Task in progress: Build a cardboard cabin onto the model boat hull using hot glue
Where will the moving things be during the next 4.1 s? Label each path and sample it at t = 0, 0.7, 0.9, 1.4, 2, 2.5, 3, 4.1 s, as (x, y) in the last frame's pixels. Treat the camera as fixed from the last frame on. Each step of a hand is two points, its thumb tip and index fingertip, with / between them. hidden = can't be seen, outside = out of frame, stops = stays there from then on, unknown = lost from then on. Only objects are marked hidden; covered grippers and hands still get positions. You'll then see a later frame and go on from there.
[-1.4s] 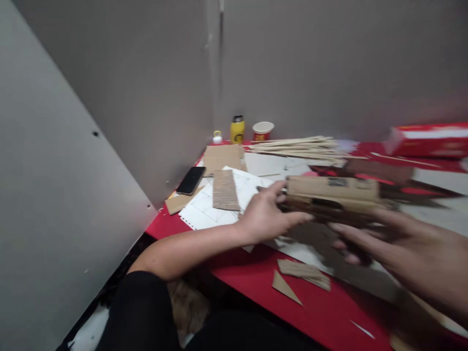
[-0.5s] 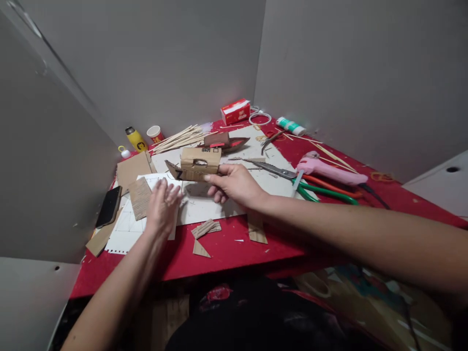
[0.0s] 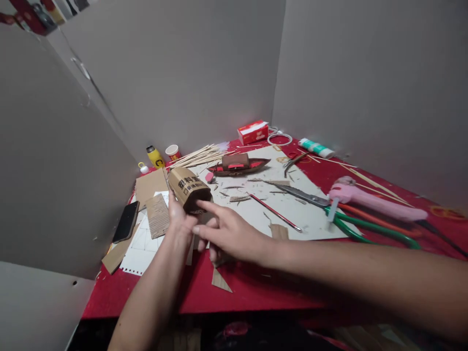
cardboard boat with printed curved cabin: (189, 189) (190, 196) (194, 198) (195, 198) (173, 194) (170, 193) (172, 195) (212, 204)
left hand: (174, 185)/(195, 179) (176, 184)/(194, 182) (176, 184)/(199, 182) (177, 184)/(192, 178) (160, 186)/(179, 178) (167, 191)/(185, 179) (166, 188)/(189, 180) (176, 181)/(194, 189)
right hand: (194, 228)/(190, 206) (225, 162)/(217, 162) (203, 161)/(198, 152) (190, 178)/(182, 169) (211, 168)/(203, 167) (230, 205)/(213, 199) (229, 199)/(216, 198) (224, 192)/(218, 188)

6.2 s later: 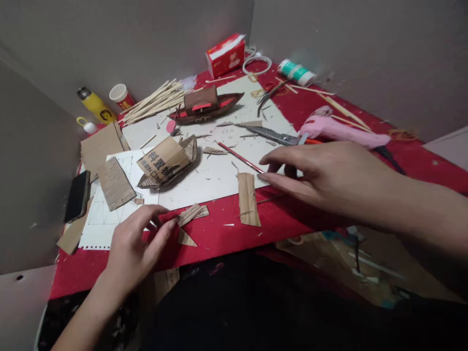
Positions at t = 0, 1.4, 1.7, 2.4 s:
short rectangular cardboard strip: (188, 214) (184, 185) (183, 197) (181, 193)
left hand: (172, 228)/(173, 218) (177, 195)/(175, 200) (174, 199)/(175, 212) (121, 154)/(124, 157)
right hand: (263, 173)/(263, 170) (189, 175)/(194, 171) (260, 119)/(258, 118) (322, 96)/(317, 102)

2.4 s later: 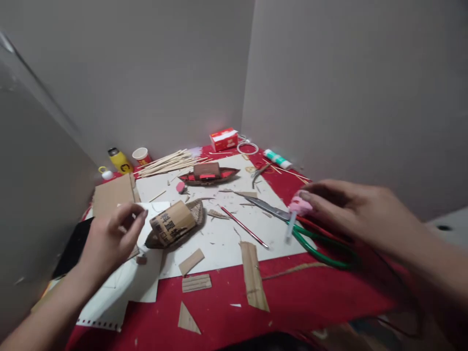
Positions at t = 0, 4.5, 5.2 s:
left hand: (145, 216)/(145, 218) (159, 169)/(158, 165) (155, 167)/(153, 162)

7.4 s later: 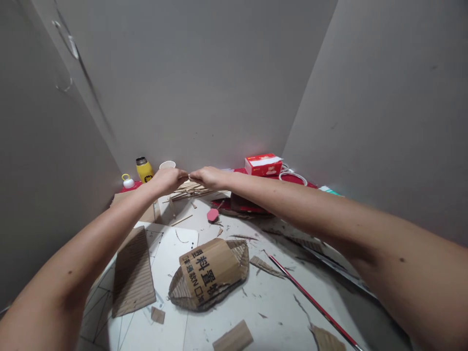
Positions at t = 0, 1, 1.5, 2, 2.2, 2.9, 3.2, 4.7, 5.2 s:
few long wooden skewers: (192, 176) (204, 171) (205, 158) (197, 158) (201, 161) hidden hidden hidden hidden
short pale wooden stick: hidden hidden hidden (172, 158) (170, 159) (150, 170) (190, 222) outside outside
left hand: (189, 182)/(186, 180) (192, 177)/(188, 173) (194, 161)/(190, 160) (178, 150)/(177, 153) (167, 148)/(168, 156) (154, 175)/(159, 173) (201, 229)/(190, 240) outside outside
right hand: (193, 188)/(192, 183) (193, 182)/(194, 176) (192, 167)/(193, 161) (189, 166)/(186, 164) (188, 168)/(183, 167) (203, 168)/(200, 165) (190, 209)/(194, 222) unknown

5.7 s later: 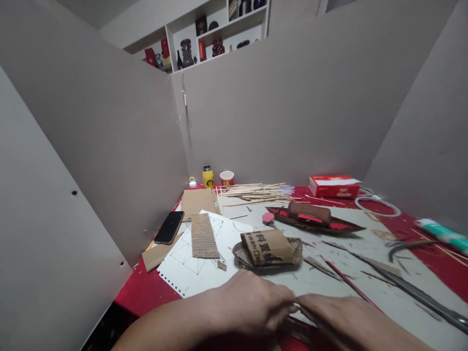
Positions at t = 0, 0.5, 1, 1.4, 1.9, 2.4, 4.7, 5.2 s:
short pale wooden stick: (295, 305) (303, 283) (303, 295) (301, 305) (297, 304) (292, 294) (294, 274) (294, 268)
large green and orange scissors: (423, 296) (423, 296) (423, 296) (423, 296) (423, 296) (423, 296) outside outside
left hand: (288, 314)/(281, 316) (292, 283)/(292, 304) (301, 292)/(289, 313) (302, 308)/(298, 327) (296, 308)/(292, 325) (296, 300)/(289, 317) (292, 280)/(288, 288) (293, 277)/(286, 279)
right hand: (301, 316)/(292, 335) (334, 272)/(333, 302) (311, 292)/(332, 324) (308, 314)/(310, 333) (306, 315)/(305, 325) (303, 307)/(303, 314) unknown

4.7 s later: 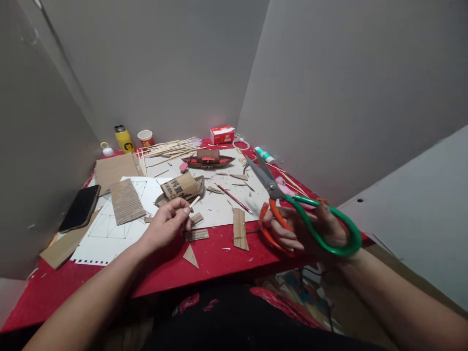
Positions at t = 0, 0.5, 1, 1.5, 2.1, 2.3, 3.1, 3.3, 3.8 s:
short pale wooden stick: (194, 203) (191, 198) (194, 210) (214, 216) (234, 207) (241, 206) (240, 215) (233, 210) (230, 208)
large green and orange scissors: (284, 199) (250, 229) (236, 233) (240, 242) (257, 237) (262, 232) (258, 223) (269, 210) (255, 208)
left hand: (192, 207)/(191, 215) (190, 205)/(188, 209) (198, 215)/(198, 217) (213, 222)/(212, 225) (240, 210)/(230, 218) (249, 209)/(237, 214) (244, 212)/(239, 221) (240, 210)/(237, 214) (232, 206)/(224, 217)
right hand: (314, 202)/(267, 222) (248, 249)/(242, 235) (231, 253)/(232, 229) (244, 254)/(240, 241) (269, 249)/(271, 249) (274, 246)/(270, 239) (266, 224)/(268, 230) (276, 213)/(280, 217) (268, 213)/(273, 210)

